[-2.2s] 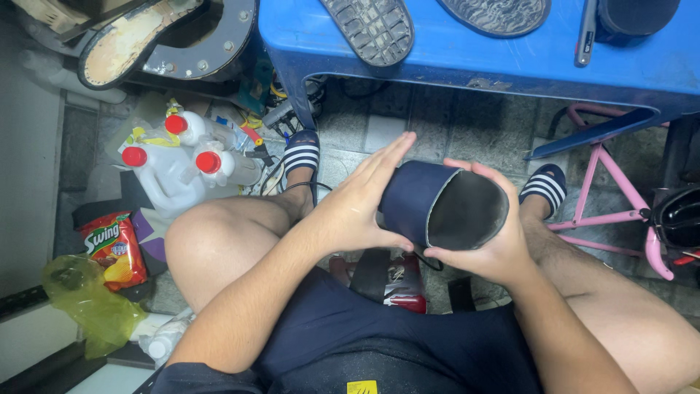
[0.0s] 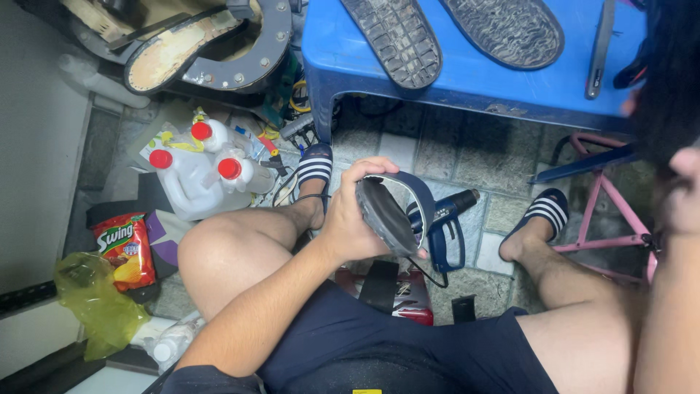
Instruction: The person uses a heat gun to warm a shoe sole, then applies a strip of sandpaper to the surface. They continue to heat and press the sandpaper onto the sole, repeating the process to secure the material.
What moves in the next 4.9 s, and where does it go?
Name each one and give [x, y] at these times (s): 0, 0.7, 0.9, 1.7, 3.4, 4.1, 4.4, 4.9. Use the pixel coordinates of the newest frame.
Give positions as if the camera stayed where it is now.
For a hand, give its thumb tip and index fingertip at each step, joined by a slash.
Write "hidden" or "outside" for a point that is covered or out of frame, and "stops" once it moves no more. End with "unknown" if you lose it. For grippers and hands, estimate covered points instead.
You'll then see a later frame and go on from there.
navy strap slide sandal: [392, 213] [417, 221] [406, 219] [411, 221] [430, 207] [478, 195] [484, 195] [486, 195]
navy strap slide sandal: [672, 82] [472, 197] [481, 218] [478, 220] hidden hidden hidden hidden
left hand: [423, 256]/[380, 167] [417, 225]/[387, 205] [413, 220]/[375, 196] [414, 223]/[377, 153] [417, 198]/[416, 174] [442, 215]/[440, 144] [446, 215]/[444, 146] [447, 219]/[444, 145]
right hand: [640, 198]/[669, 102] [468, 220]/[475, 203] [486, 212]/[487, 182] [486, 197]/[477, 175] [626, 165]/[664, 122] [471, 228]/[501, 180] [474, 227]/[505, 180] [484, 228]/[507, 181]

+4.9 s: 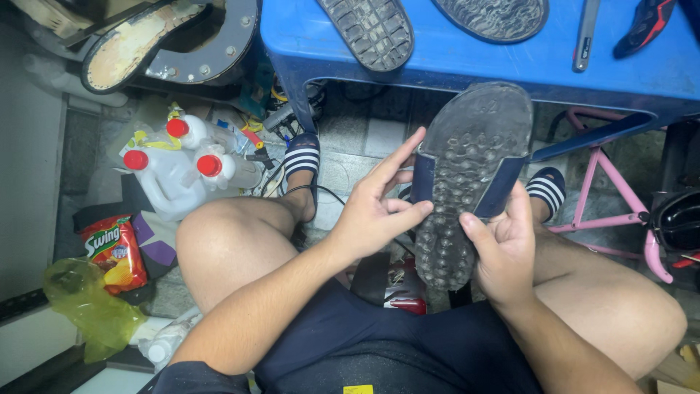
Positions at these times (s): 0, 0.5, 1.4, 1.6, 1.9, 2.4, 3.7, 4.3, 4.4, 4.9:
navy strap slide sandal: [468, 182] [450, 203] [410, 250] [409, 253] [409, 251] [405, 253] [439, 208] [424, 211] [422, 213] [435, 223]
left hand: [428, 209]/[420, 132] [429, 205]/[426, 171] [434, 230]/[428, 199] [436, 232]/[429, 202] [433, 233]/[430, 203] [429, 231]/[427, 209] [406, 240]/[420, 167] [420, 254]/[416, 170] [419, 254]/[417, 171] [435, 248]/[438, 201]
right hand: [468, 217]/[491, 166] [476, 208]/[474, 174] [445, 248]/[428, 220] [444, 250]/[430, 226] [444, 251]/[429, 227] [450, 254]/[433, 224] [476, 230]/[462, 223] [465, 226]/[463, 176] [447, 227]/[450, 188] [451, 224]/[453, 202]

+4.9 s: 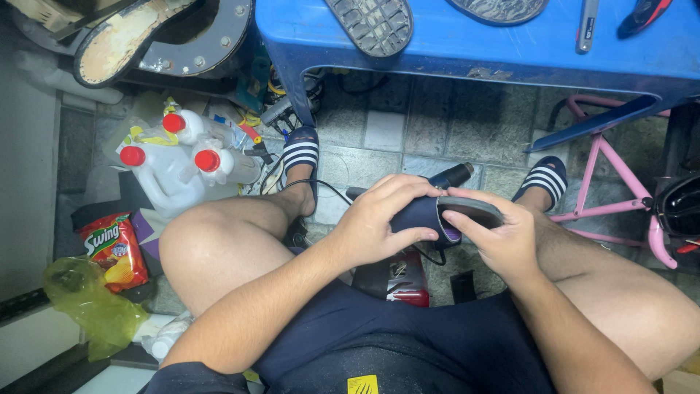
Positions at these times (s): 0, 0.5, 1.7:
left hand: [437, 240]/[439, 192] [426, 220]/[442, 204] [423, 234]/[433, 204]
right hand: [452, 216]/[453, 194] [457, 220]/[460, 200] [463, 246]/[467, 224]

